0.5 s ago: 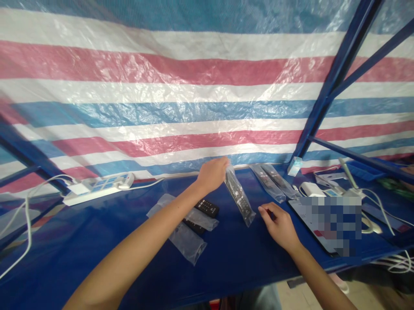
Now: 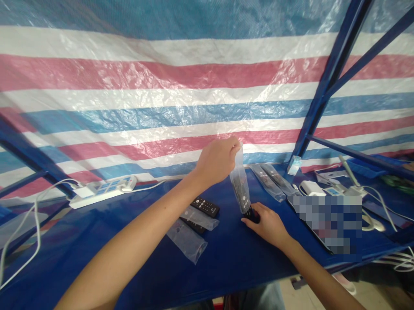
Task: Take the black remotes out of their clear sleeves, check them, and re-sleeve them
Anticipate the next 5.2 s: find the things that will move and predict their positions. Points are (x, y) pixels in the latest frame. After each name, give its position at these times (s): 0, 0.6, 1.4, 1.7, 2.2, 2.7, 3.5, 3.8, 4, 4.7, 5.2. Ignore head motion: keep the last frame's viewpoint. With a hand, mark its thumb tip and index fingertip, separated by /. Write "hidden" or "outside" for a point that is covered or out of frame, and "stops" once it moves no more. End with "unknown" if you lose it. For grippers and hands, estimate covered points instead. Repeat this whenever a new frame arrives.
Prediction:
black remote control: (245, 198) (226, 197) (219, 198) stops
black remote control: (267, 182) (267, 182) (261, 181) (245, 190) (248, 198) (248, 196) (255, 186) (261, 191) (259, 200) (226, 187) (235, 191)
clear plastic sleeve: (240, 181) (189, 200) (192, 195) (194, 192) stops
clear plastic sleeve: (267, 183) (267, 183) (260, 178) (244, 189) (248, 199) (248, 196) (254, 183) (255, 173) (239, 160) (206, 189) (208, 185)
left hand: (236, 146)/(238, 153) (173, 180)/(171, 187) (182, 186)/(184, 187) (214, 182)/(215, 183) (237, 178)/(235, 176) (236, 178)/(233, 176) (245, 153)/(248, 158) (244, 141)/(244, 148) (227, 130)/(227, 134) (190, 178)/(191, 182) (195, 178)/(195, 178)
right hand: (245, 217)/(248, 212) (235, 208)/(241, 209) (262, 192)/(261, 196) (251, 208)/(251, 214) (258, 201)/(262, 212) (259, 202)/(262, 212) (270, 197)/(266, 207) (256, 209)/(262, 206) (257, 209)/(263, 211) (238, 191)/(246, 193) (273, 188)/(272, 190)

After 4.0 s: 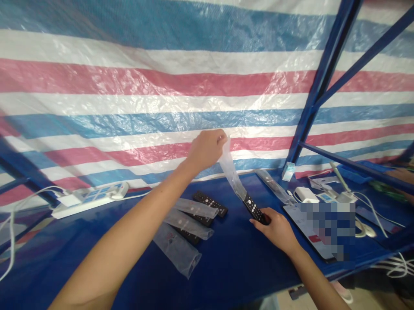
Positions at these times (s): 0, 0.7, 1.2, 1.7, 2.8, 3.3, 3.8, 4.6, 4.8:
black remote control: (254, 208) (221, 196) (230, 199) stops
black remote control: (273, 187) (273, 187) (268, 182) (248, 200) (249, 201) (258, 197) (260, 203) (244, 194) (248, 196)
clear plastic sleeve: (232, 170) (206, 201) (199, 197) stops
clear plastic sleeve: (274, 188) (274, 188) (268, 181) (248, 199) (249, 202) (256, 189) (238, 155) (227, 194) (214, 190)
left hand: (220, 138)/(221, 141) (184, 185)/(185, 189) (189, 185)/(189, 185) (232, 184)/(231, 184) (236, 180)/(236, 178) (249, 160)/(252, 162) (225, 126)/(227, 131) (218, 179)/(217, 179) (243, 194)/(238, 194)
right hand: (252, 218)/(258, 219) (232, 198)/(240, 200) (267, 194)/(267, 197) (256, 210)/(259, 218) (264, 208)/(265, 218) (267, 208)/(264, 208) (258, 214)/(264, 215) (249, 202)/(256, 200) (251, 204)/(257, 204)

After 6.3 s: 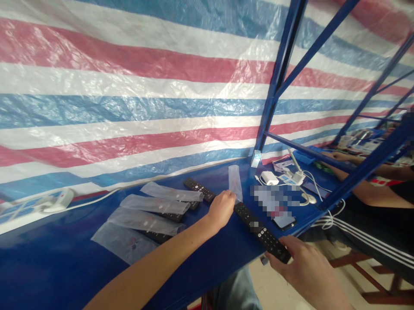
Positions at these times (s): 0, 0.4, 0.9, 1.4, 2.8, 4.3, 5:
black remote control: (200, 190) (200, 190) (200, 190) (200, 190) (200, 190) (243, 215) (236, 226)
black remote control: (262, 233) (258, 229) (244, 216) (232, 195) (234, 169) (240, 173) (240, 173)
clear plastic sleeve: (171, 193) (171, 193) (171, 193) (171, 193) (162, 193) (201, 187) (202, 185)
clear plastic sleeve: (235, 183) (227, 183) (226, 185) (231, 194) (234, 168) (240, 174) (240, 174)
left hand: (231, 198)/(232, 202) (231, 205)/(234, 207) (237, 214)/(240, 215) (237, 221)/(245, 221) (199, 198)/(195, 201) (207, 202)/(210, 204) (209, 205)/(213, 207)
right hand: (270, 250)/(278, 253) (264, 243)/(271, 247) (246, 227)/(253, 226) (247, 213)/(250, 218) (234, 175)/(243, 171) (252, 230)/(265, 240) (245, 242)/(255, 249)

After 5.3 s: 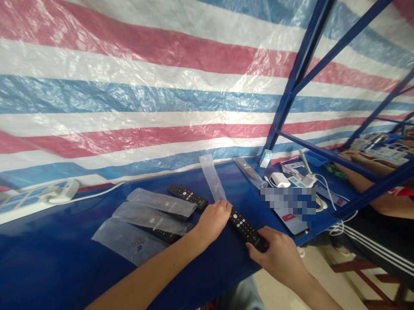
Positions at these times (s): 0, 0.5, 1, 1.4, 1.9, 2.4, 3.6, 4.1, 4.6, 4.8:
black remote control: (188, 196) (188, 196) (188, 196) (188, 196) (188, 196) (188, 196) (235, 209) (241, 239) (234, 238) (224, 229)
black remote control: (245, 228) (235, 221) (227, 199) (225, 199) (225, 185) (233, 175) stops
clear plastic sleeve: (162, 202) (162, 202) (162, 202) (162, 202) (162, 202) (162, 202) (195, 189) (197, 191) stops
clear plastic sleeve: (213, 180) (209, 182) (225, 197) (223, 201) (223, 186) (232, 176) stops
left hand: (224, 210)/(227, 210) (219, 208)/(224, 209) (237, 224)/(237, 224) (194, 204)/(189, 205) (191, 212)/(189, 210) (190, 214)/(188, 210) (203, 212)/(207, 208) (197, 211)/(202, 212) (208, 219)/(212, 218) (213, 223)/(216, 221)
right hand: (250, 241)/(259, 247) (245, 238)/(250, 237) (243, 216)/(244, 219) (227, 206)/(238, 208) (228, 190)/(236, 191) (217, 185)/(224, 179) (245, 223)/(255, 227) (257, 263)/(265, 262) (244, 256)/(253, 262) (229, 244)/(239, 247)

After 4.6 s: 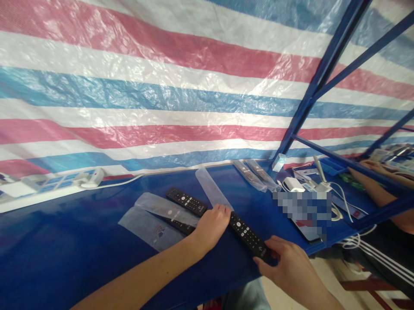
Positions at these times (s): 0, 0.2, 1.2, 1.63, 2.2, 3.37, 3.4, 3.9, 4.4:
black remote control: (248, 236) (238, 227) (223, 206) (222, 193) (237, 180) stops
black remote control: (186, 201) (186, 201) (186, 201) (186, 201) (186, 201) (226, 205) (226, 205) (248, 241) (239, 242)
clear plastic sleeve: (213, 190) (213, 191) (223, 206) (221, 192) (237, 181) stops
clear plastic sleeve: (167, 209) (167, 209) (167, 209) (167, 209) (162, 206) (204, 193) stops
left hand: (223, 216)/(226, 215) (227, 220)/(230, 218) (210, 221)/(206, 222) (201, 223)/(198, 227) (198, 223)/(196, 226) (207, 223)/(210, 224) (206, 222)/(209, 224) (204, 213)/(207, 218) (208, 221)/(212, 222)
right hand: (258, 254)/(267, 261) (243, 241)/(253, 246) (234, 213)/(239, 211) (227, 200)/(235, 200) (209, 203)/(215, 198) (232, 216)/(241, 214) (232, 216)/(241, 215) (260, 261)/(266, 254) (247, 257)/(255, 260)

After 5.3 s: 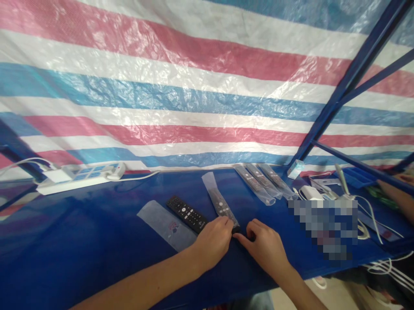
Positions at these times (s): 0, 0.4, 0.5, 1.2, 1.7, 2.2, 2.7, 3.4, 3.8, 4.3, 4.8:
black remote control: (224, 214) (222, 211) (222, 211) (235, 181) (239, 187) stops
black remote control: (187, 214) (187, 214) (187, 214) (187, 214) (182, 217) (241, 232) (232, 248) (208, 232) (196, 215) (191, 210) (216, 183)
clear plastic sleeve: (219, 200) (223, 211) (223, 211) (233, 181) (233, 189) stops
clear plastic sleeve: (168, 226) (168, 226) (168, 226) (169, 226) (165, 223) (188, 201) (189, 199) (191, 201) (199, 209) (198, 207) (218, 182)
left hand: (228, 229)/(233, 233) (219, 239)/(216, 240) (208, 243)/(204, 243) (195, 249)/(191, 256) (183, 251)/(185, 256) (197, 225)/(201, 228) (203, 221)/(206, 226) (206, 225)/(211, 228) (216, 237)/(219, 243) (224, 269)/(215, 269) (222, 260)/(214, 261)
right hand: (238, 230)/(249, 239) (244, 228)/(244, 226) (238, 221)/(243, 220) (236, 189)/(245, 187) (199, 229)/(208, 221) (256, 246)/(265, 251) (254, 266)/(259, 268) (226, 251)/(228, 238) (216, 223)/(223, 229) (208, 218)/(219, 216) (222, 192)/(231, 191)

